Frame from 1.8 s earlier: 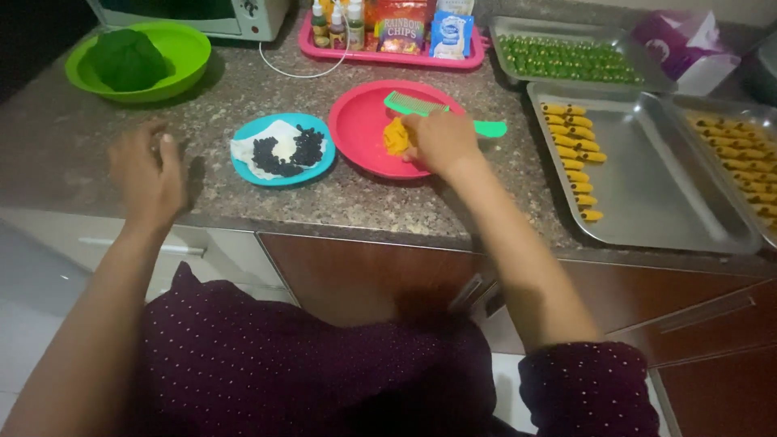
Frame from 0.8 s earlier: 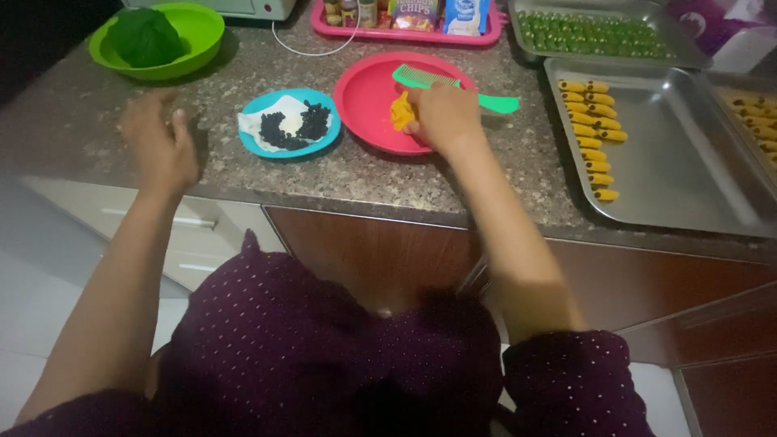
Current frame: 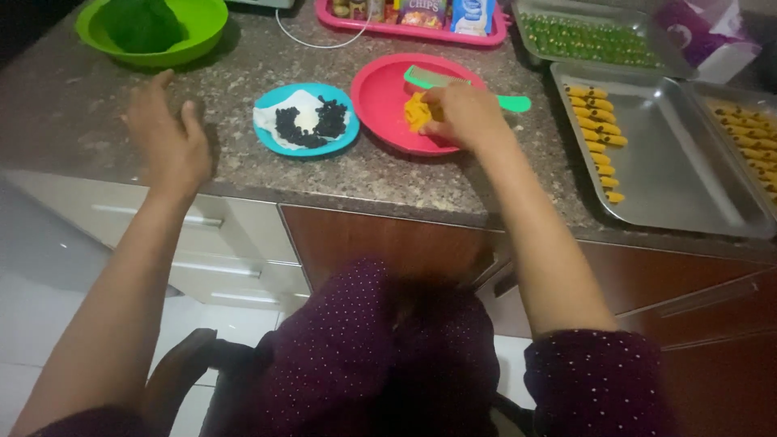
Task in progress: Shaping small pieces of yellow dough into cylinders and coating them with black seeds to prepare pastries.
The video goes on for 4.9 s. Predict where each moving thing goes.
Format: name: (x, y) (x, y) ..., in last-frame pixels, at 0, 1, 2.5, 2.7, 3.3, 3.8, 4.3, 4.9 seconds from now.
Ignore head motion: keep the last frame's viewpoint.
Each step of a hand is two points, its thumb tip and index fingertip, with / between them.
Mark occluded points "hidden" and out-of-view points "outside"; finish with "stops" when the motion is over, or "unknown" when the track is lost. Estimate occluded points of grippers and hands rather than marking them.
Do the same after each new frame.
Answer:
left hand: (188, 105)/(172, 74) (177, 102)/(181, 82) (306, 33)/(311, 49) (304, 33)/(309, 57) (294, 30)/(304, 58) (290, 5)/(303, 35) outside/(320, 24) (325, 22)/(318, 53)
right hand: (421, 131)/(424, 98) (423, 100)/(425, 103) (432, 134)/(443, 116) (440, 135)/(445, 115) (436, 138)/(442, 119) (431, 132)/(442, 126) (440, 128)/(444, 127) (447, 133)/(452, 127)

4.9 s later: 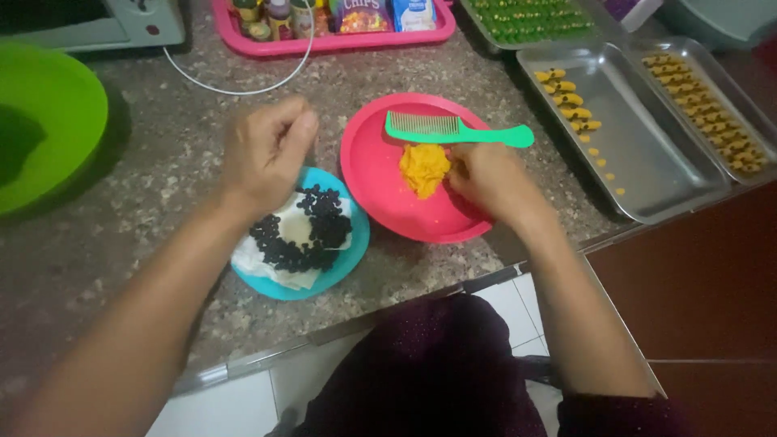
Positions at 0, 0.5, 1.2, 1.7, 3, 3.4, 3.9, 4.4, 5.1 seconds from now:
small piece of yellow dough: hidden hidden hidden hidden (465, 147) (462, 146) (415, 161) (392, 162) (396, 157)
left hand: (312, 113)/(306, 149) (297, 109)/(299, 149) (287, 111)/(290, 152) (272, 102)/(272, 146) (291, 99)/(315, 140) (374, 157)/(386, 133) (392, 185)/(396, 138) (385, 177)/(380, 143) (370, 145)/(391, 135)
right hand: (453, 176)/(451, 163) (457, 155)/(455, 154) (463, 185)/(456, 162) (457, 183)/(460, 178) (459, 151)/(446, 150) (462, 160)/(458, 113) (422, 163)/(426, 138) (405, 177)/(387, 149) (394, 163)/(394, 144)

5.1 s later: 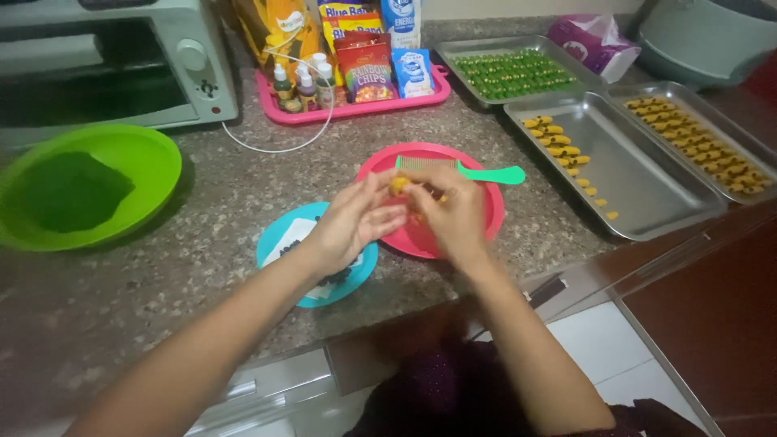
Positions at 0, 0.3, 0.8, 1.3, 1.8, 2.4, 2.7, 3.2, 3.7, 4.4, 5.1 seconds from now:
small piece of yellow dough: (399, 186) (369, 192) hidden hidden hidden hidden hidden (415, 352) (390, 318) (485, 220) (483, 141)
left hand: (378, 177)/(398, 173) (367, 175)/(383, 155) (395, 236)/(446, 212) (444, 319)/(486, 301) (450, 337)/(497, 326) (392, 338)/(455, 294) (370, 305)/(453, 282) (372, 286)/(435, 257) (374, 276)/(403, 240) (395, 221)/(408, 175) (325, 122)/(356, 119)
right hand: (398, 190)/(397, 175) (387, 180)/(378, 165) (389, 424)/(337, 253) outside/(374, 362) (372, 397)/(367, 331) (399, 335)/(401, 298) (390, 301)/(412, 235) (412, 350)/(357, 225) (417, 288)/(421, 279) (472, 233)/(481, 219) (476, 148)/(489, 146)

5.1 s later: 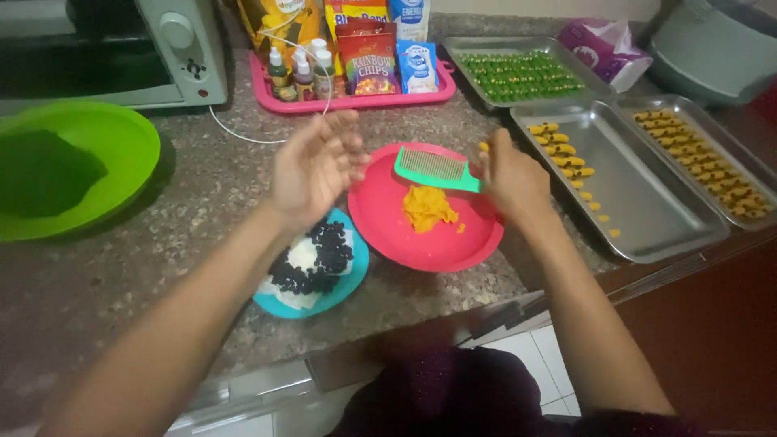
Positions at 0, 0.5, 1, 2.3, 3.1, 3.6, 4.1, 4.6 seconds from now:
green plastic comb: (463, 180) (404, 185) (369, 193) (389, 196) (391, 190) (400, 197) (407, 192) (463, 161)
small piece of yellow dough: (484, 147) (427, 147) (367, 179) hidden (392, 200) (388, 181) (406, 171) (406, 162)
left hand: (319, 116)/(352, 114) (333, 136)/(369, 130) (342, 147)/(361, 131) (351, 154)/(387, 159) (333, 151)/(378, 149) (343, 149)/(390, 152) (344, 144)/(379, 142) (281, 123)/(306, 103)
right hand: (478, 153)/(491, 153) (422, 158)/(426, 145) (366, 193)/(364, 170) (368, 119)/(367, 83) (400, 204)/(387, 185) (391, 182)/(385, 164) (409, 178)/(408, 165) (407, 172)/(407, 169)

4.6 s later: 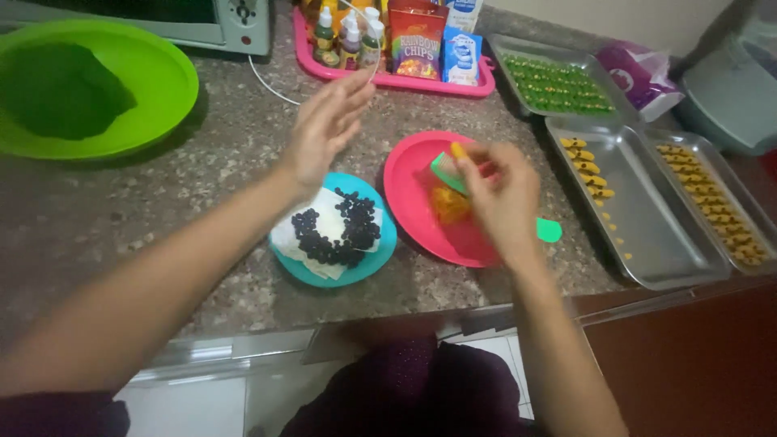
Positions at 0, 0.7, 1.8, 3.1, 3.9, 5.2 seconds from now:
small piece of yellow dough: (458, 152) (402, 172) (332, 129) (302, 115) (311, 122) (344, 151)
left hand: (348, 87)/(370, 72) (344, 93)/(378, 93) (317, 81)/(357, 98) (300, 89)/(327, 81) (308, 94)/(339, 85) (344, 114)/(369, 121)
right hand: (457, 162)/(457, 158) (401, 177)/(405, 169) (330, 155)/(327, 106) (353, 181)/(354, 162) (334, 188)/(327, 188) (348, 134)/(347, 129)

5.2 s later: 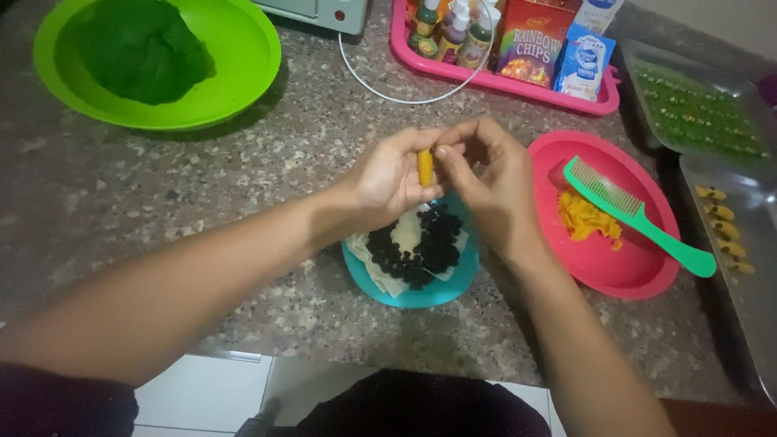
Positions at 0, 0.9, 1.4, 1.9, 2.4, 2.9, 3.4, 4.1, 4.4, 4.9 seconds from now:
small piece of yellow dough: (425, 166) (410, 151) (397, 134) (401, 140) (411, 148) (415, 151) (417, 150) (429, 146) (421, 147) (417, 148)
small black chip: hidden hidden (398, 120) (402, 127) (412, 139) (420, 145) (420, 142) hidden hidden hidden
small black chip: hidden hidden hidden hidden (418, 160) (416, 157) (411, 151) (424, 145) (415, 144) (411, 145)
left hand: (435, 123)/(463, 136) (426, 124)/(444, 104) (398, 100)/(434, 94) (402, 107)/(434, 92) (410, 119)/(440, 101) (416, 131)/(448, 111) (413, 126)/(454, 106) (428, 116)/(472, 106) (414, 122)/(456, 103) (407, 124)/(452, 103)
right hand: (436, 150)/(436, 143) (458, 146)/(453, 150) (403, 201)/(394, 205) (406, 208)/(408, 210) (415, 167)/(422, 159) (416, 160)/(422, 155) (419, 160)/(431, 150) (428, 163)/(432, 137) (417, 163)/(438, 129) (417, 162)/(427, 136)

